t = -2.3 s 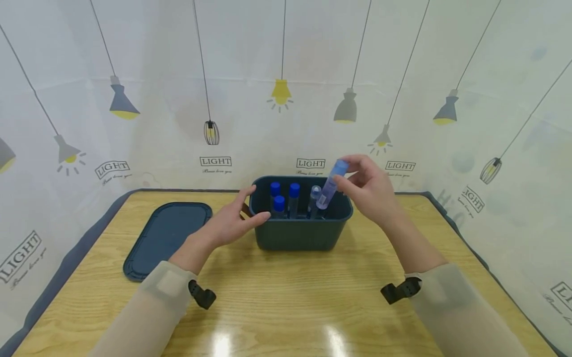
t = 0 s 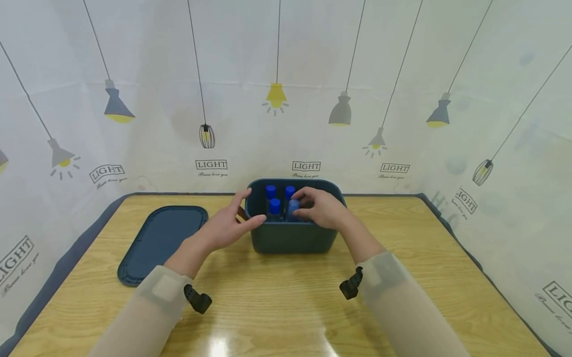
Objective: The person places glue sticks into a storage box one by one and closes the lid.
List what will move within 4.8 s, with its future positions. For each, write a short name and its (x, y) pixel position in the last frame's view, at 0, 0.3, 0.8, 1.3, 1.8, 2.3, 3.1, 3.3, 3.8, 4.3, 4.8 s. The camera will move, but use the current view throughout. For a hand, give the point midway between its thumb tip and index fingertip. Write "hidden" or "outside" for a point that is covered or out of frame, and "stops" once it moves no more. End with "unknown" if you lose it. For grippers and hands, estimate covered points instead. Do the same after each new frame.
left hand: (260, 201) (260, 202) (261, 201) (261, 201) (260, 201) (249, 196) (183, 234) (164, 240) (139, 250) (137, 252) (132, 252)
right hand: (293, 205) (294, 201) (306, 184) (334, 191) (336, 201) stops

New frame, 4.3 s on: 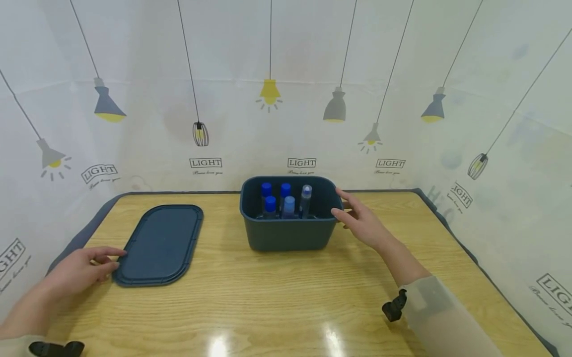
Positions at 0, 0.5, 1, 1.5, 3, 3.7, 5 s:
dark blue storage box lid: (159, 244) (156, 246) (151, 245) (152, 242) (168, 233) (201, 184) (286, 163)
left hand: (131, 253) (126, 253) (120, 247) (127, 244) (145, 206) (175, 166) (258, 153)
right hand: (333, 198) (333, 198) (333, 198) (333, 198) (335, 198) (334, 198) (337, 171)

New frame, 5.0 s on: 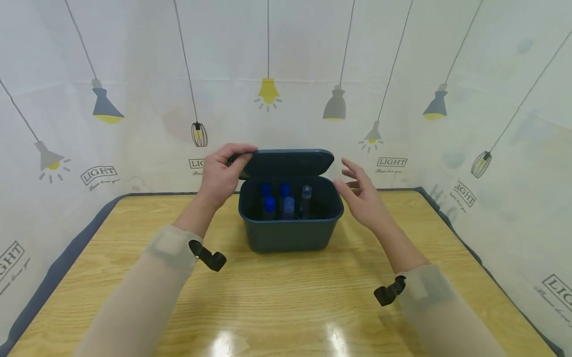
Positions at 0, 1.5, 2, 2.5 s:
dark blue storage box lid: (284, 164) (289, 190) (289, 195) (290, 198)
left hand: (256, 153) (255, 206) (257, 217) (259, 220)
right hand: (337, 171) (328, 204) (329, 211) (330, 216)

